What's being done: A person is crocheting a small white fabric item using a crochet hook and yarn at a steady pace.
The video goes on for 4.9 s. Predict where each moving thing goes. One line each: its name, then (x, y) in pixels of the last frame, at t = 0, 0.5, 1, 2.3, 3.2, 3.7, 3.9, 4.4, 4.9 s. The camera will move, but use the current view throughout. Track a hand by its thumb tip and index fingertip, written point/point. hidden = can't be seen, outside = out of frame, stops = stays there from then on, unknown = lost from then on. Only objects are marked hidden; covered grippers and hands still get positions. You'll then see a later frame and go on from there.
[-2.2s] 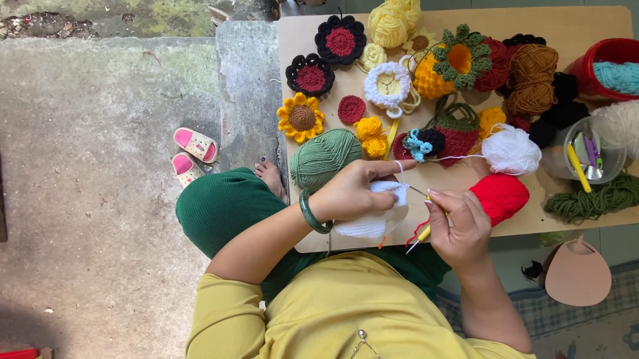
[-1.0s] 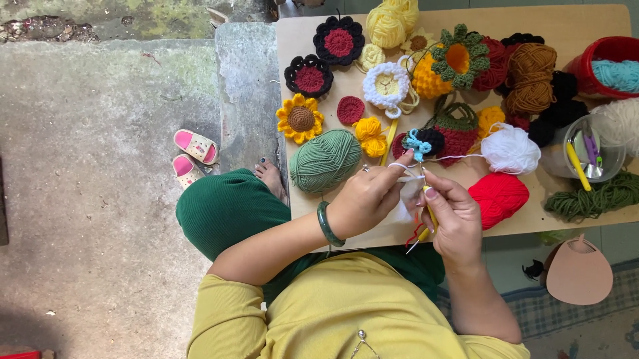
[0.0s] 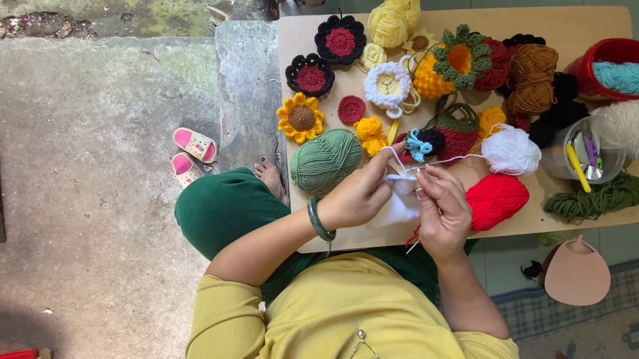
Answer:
white crochet piece: (401, 199) (402, 197) (406, 202) (399, 242) (391, 213) (389, 213) (389, 217) (387, 201) (413, 168)
yellow-handled crochet hook: (421, 187) (422, 187) (430, 200) (429, 211) (425, 199) (425, 204) (424, 206) (424, 204) (418, 191)
left hand: (392, 186)/(405, 149) (389, 183)/(404, 139) (393, 187)/(419, 162) (387, 198)/(388, 216) (403, 199)/(410, 169) (400, 199)/(408, 179) (397, 203)/(406, 185) (395, 195)/(404, 181) (407, 185)/(407, 163)
right hand: (419, 188)/(419, 175) (423, 189)/(422, 172) (431, 186)/(429, 169) (436, 212)/(422, 201) (425, 200)/(415, 183) (426, 207)/(410, 192) (433, 213)/(412, 200) (427, 212)/(407, 193) (420, 191)/(420, 174)

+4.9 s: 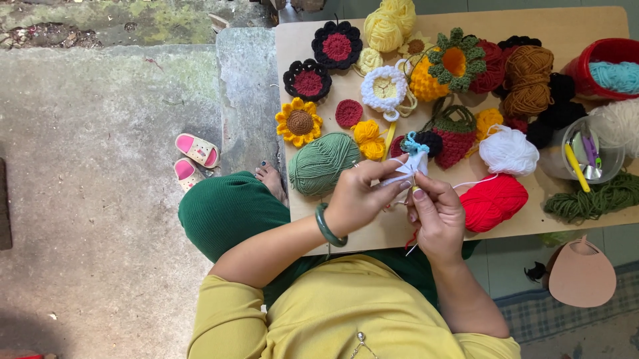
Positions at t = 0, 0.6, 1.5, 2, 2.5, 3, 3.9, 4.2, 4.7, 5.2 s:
white crochet piece: (409, 170) (398, 189) (387, 213) (381, 222) (389, 225) (393, 216) (390, 159) (405, 170) (387, 204) (400, 192)
yellow-handled crochet hook: (415, 191) (422, 198) (427, 202) (431, 212) (420, 207) (422, 204) (414, 190) (414, 192) (433, 207) (418, 205)
left hand: (404, 186)/(404, 164) (396, 192)/(406, 171) (400, 209)/(412, 179) (388, 214)/(412, 191) (401, 197)/(414, 171) (401, 196)/(412, 179) (401, 186)/(405, 175) (401, 189)/(404, 165) (393, 193)/(403, 172) (402, 199)/(408, 183)
right hand: (418, 192)/(417, 175) (429, 208)/(412, 190) (422, 202)/(424, 189) (435, 217)/(433, 212) (426, 210)/(417, 190) (431, 215)/(415, 199) (417, 200)/(408, 178) (415, 193)/(414, 179) (429, 209)/(409, 192) (420, 207)/(409, 186)

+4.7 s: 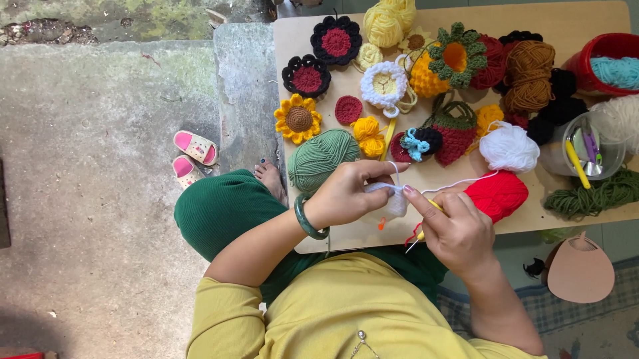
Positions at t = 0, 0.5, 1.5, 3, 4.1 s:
white crochet piece: (387, 201) (400, 189) (381, 221) (397, 185) (391, 200)
yellow-handled crochet hook: (433, 204) (418, 203) (432, 211) (421, 202) (434, 205)
left hand: (393, 191)/(403, 169) (402, 196)/(408, 181) (383, 208)/(410, 183) (398, 199)/(408, 179) (395, 194)/(402, 169)
right hand: (429, 207)/(409, 189) (420, 204)/(409, 183) (433, 213)/(432, 210) (431, 214)/(410, 194) (432, 208)/(409, 190)

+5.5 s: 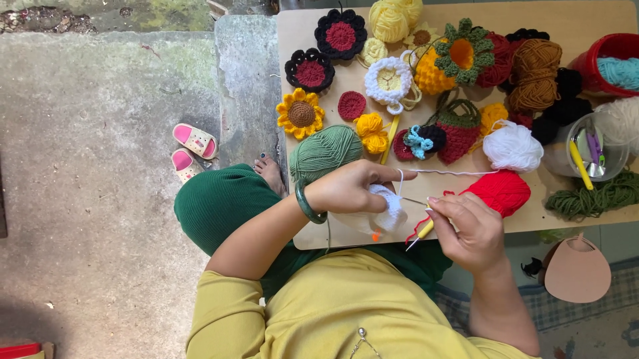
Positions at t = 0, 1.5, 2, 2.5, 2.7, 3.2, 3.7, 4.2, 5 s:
white crochet piece: (382, 211) (399, 182) (398, 157) (391, 193) (407, 185) (399, 196) (386, 213) (387, 208) (382, 213)
yellow-handled crochet hook: (429, 205) (436, 204) (419, 185) (435, 203) (430, 199) (421, 193) (447, 207) (438, 215) (438, 214)
left hand: (383, 204)/(415, 176) (402, 195)/(410, 171) (407, 185)/(411, 173) (398, 193)/(406, 162) (410, 190)/(414, 170) (415, 203)/(420, 181) (400, 207)/(416, 175) (402, 200)/(406, 190) (400, 199)/(402, 194)
right hand: (429, 208)/(427, 203) (433, 210)/(415, 194) (424, 194)/(417, 174) (432, 206)/(410, 188) (435, 208)/(420, 187) (424, 198)/(417, 183) (450, 214)/(453, 197) (433, 214)/(433, 191) (432, 214)/(438, 187)

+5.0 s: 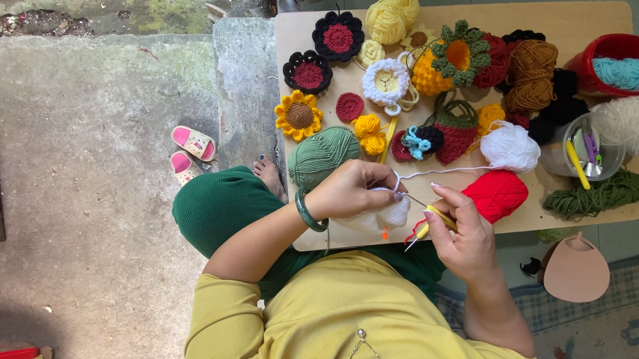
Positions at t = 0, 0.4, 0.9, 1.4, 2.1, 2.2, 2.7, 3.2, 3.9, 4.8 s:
yellow-handled crochet hook: (437, 213) (438, 212) (437, 212) (437, 216) (435, 214) (434, 214) (434, 213) (431, 213) (423, 203) (424, 206)
left hand: (399, 198)/(401, 194) (398, 195)/(400, 194) (396, 195)/(400, 195) (399, 201)/(401, 202) (398, 195)/(397, 197) (399, 195)/(397, 197) (397, 193)/(395, 195) (394, 192)/(391, 194) (402, 186)/(405, 196) (397, 190)/(399, 196)
right hand: (431, 213)/(437, 186) (432, 214)/(439, 185) (430, 213)/(438, 186) (430, 218)/(437, 189) (431, 217)/(435, 189) (430, 217)/(433, 188) (431, 217)/(435, 188) (429, 216)/(431, 187) (423, 211)/(410, 193) (429, 214)/(409, 199)

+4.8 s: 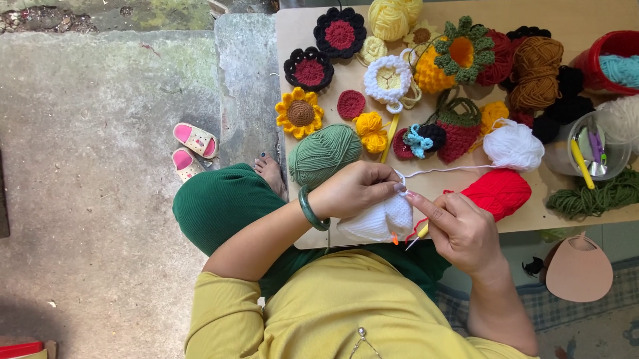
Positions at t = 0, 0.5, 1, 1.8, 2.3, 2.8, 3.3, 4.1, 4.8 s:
white crochet piece: (382, 217) (381, 217) (380, 217) (396, 201) (414, 176) (394, 215) (381, 231) (402, 222) (400, 206)
left hand: (398, 188)/(400, 194) (399, 187)/(398, 193) (399, 188)/(398, 192) (405, 199)/(416, 172) (418, 199)/(436, 175) (407, 214)/(422, 170) (386, 215)/(421, 189) (406, 201)/(422, 166) (400, 195)/(409, 166)
right hand: (431, 213)/(411, 197) (432, 215)/(411, 197) (427, 215)/(408, 198) (425, 207)/(418, 191) (429, 207)/(437, 191) (429, 206)/(432, 202) (438, 214)/(436, 212) (432, 212)/(422, 195) (445, 215)/(422, 200)

